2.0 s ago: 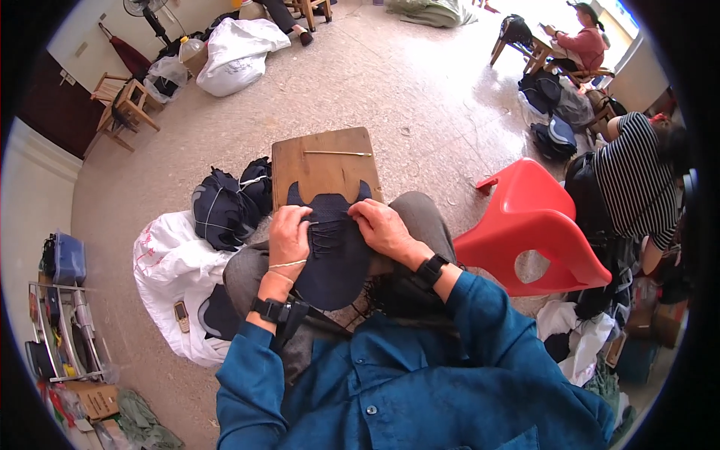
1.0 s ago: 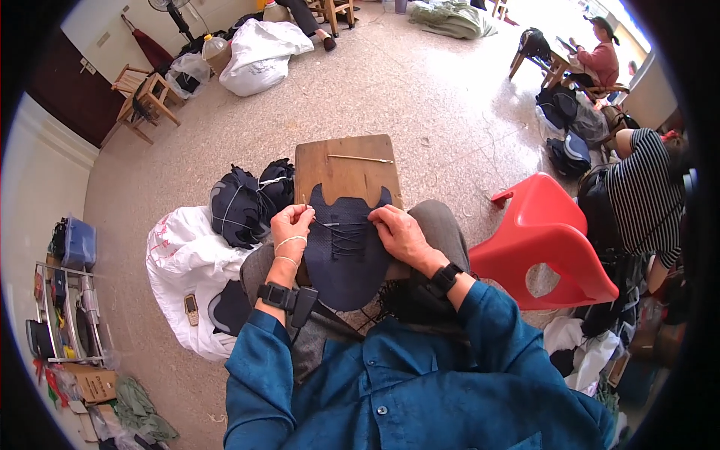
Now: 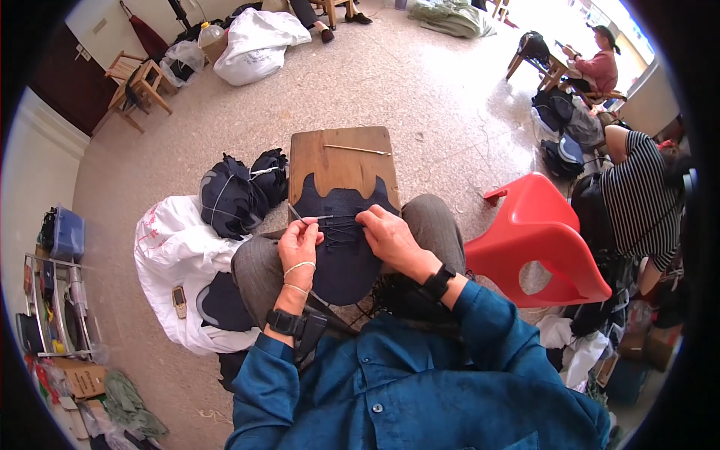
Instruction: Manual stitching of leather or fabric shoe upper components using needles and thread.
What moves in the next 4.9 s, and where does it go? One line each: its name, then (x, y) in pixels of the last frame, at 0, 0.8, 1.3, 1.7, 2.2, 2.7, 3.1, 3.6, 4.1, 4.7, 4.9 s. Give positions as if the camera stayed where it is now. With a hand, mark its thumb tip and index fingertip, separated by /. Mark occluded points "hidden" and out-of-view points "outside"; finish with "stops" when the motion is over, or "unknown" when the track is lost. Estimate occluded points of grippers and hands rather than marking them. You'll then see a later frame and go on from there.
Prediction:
left hand: (311, 222)/(315, 219) (330, 247)/(319, 237) (330, 247)/(321, 238) (330, 245)/(322, 237) (329, 245)/(322, 237) (329, 247)/(323, 236) (328, 249)/(323, 238) (336, 252)/(331, 244) (350, 251)/(345, 246) (354, 255)/(349, 252) (331, 262)/(326, 262)
right hand: (367, 226)/(360, 219) (362, 225)/(355, 217) (363, 227)/(360, 223) (361, 231)/(357, 224) (362, 227)/(359, 221) (335, 241)/(336, 238) (353, 237)/(354, 237) (378, 233)/(371, 229) (373, 243)/(367, 234) (365, 256)/(362, 238) (365, 255)/(363, 235)

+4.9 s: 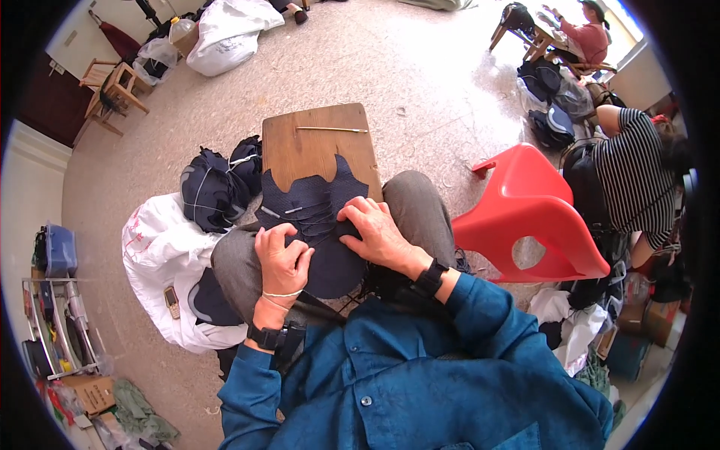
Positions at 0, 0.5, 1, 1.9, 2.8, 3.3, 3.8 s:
left hand: (312, 251)/(305, 251) (304, 243)/(301, 240) (307, 239)/(304, 240) (304, 233)/(299, 236) (300, 221)/(299, 220) (299, 216)/(296, 212) (303, 213)/(298, 214)
right hand: (347, 240)/(342, 220) (349, 236)/(343, 220) (327, 230)/(329, 230) (343, 219)/(344, 216) (352, 215)/(345, 214) unknown

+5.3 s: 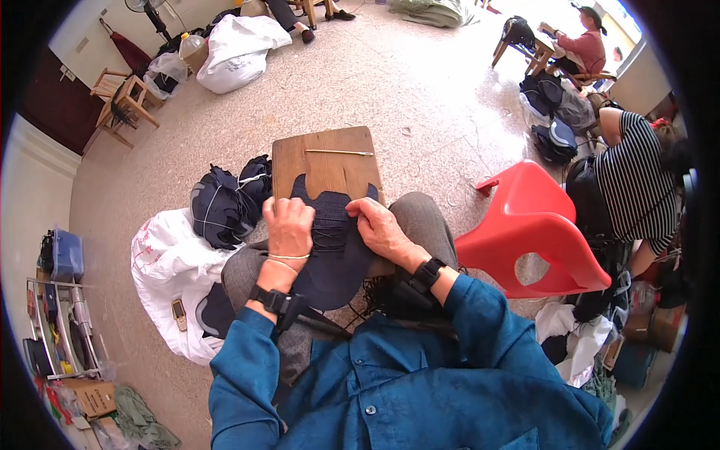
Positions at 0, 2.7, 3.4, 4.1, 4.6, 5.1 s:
left hand: (309, 217)/(310, 216) (322, 233)/(315, 224) (315, 232)/(314, 221) stops
right hand: (362, 214)/(352, 208) (337, 220)/(339, 221) (339, 217)/(340, 217) (339, 217)/(341, 217) (333, 218)/(336, 218) (340, 216)/(342, 216)

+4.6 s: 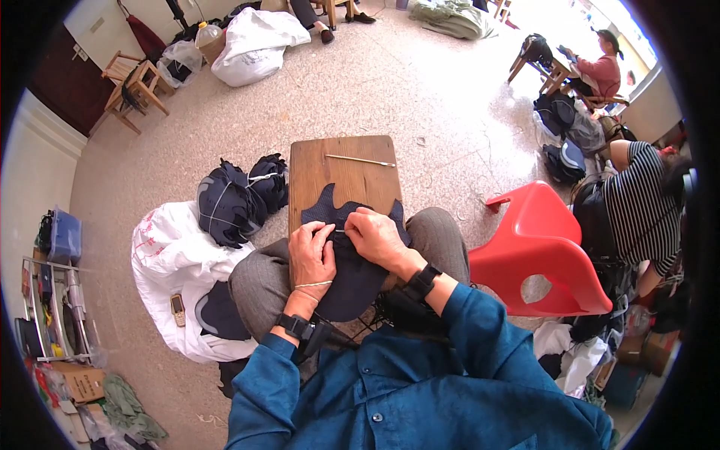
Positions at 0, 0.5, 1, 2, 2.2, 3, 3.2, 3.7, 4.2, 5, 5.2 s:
left hand: (329, 242)/(333, 226) (331, 243)/(334, 230) (328, 243)/(332, 228) (338, 236)/(317, 218) (335, 241)/(325, 239) (330, 229)/(330, 221) (330, 225)/(328, 221) (330, 224)/(326, 224) (328, 220)/(327, 223) (318, 235)/(316, 229) (324, 233)/(321, 230)
right hand: (349, 227)/(352, 228) (356, 226)/(358, 226) (347, 229)/(349, 229) (357, 231)/(361, 231) (355, 232)/(358, 231) (353, 238)/(354, 234) (350, 241)/(351, 237) (346, 239)/(348, 235) (351, 238)/(348, 233) (363, 238)/(356, 226) (364, 237)/(358, 224)

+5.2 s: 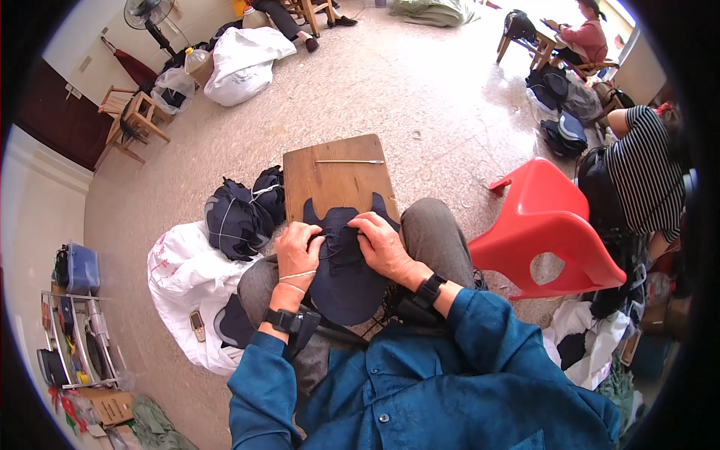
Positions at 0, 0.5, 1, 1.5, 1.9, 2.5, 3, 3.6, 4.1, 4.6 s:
navy fabric shoe upper: (344, 262) (341, 264) (353, 270) stops
left hand: (322, 237)/(319, 234) (288, 232)/(288, 229) (326, 243)/(324, 240) (327, 246)/(326, 245) (336, 253)/(335, 248) (336, 251)/(334, 248) (336, 249)/(334, 246) (314, 246)/(317, 242) (334, 248)/(334, 244) (335, 260)/(334, 255)
right hand: (361, 236)/(352, 224) (360, 235)/(352, 224) (350, 235)/(354, 230) (378, 239)/(375, 235) (369, 246)/(370, 244) stops

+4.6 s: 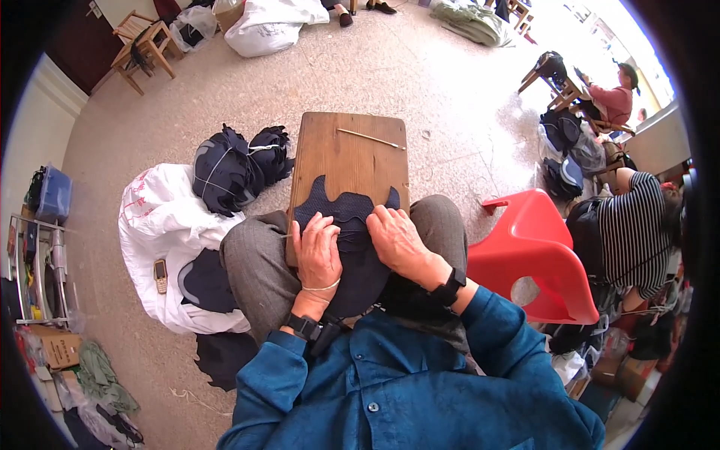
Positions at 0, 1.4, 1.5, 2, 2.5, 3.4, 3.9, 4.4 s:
left hand: (336, 234)/(336, 229) (332, 228)/(332, 224) (331, 227)/(331, 223) (330, 226)/(331, 222) (327, 232)/(329, 223) (295, 237)/(295, 233) (300, 233)/(300, 224) (332, 263)/(341, 262)
right hand: (376, 232)/(374, 227) (362, 252)/(363, 247) (358, 251)/(359, 246) (381, 246)/(379, 241) (381, 247)/(377, 237) (364, 264)/(365, 262) (369, 254)/(366, 250) (356, 264)/(354, 259)

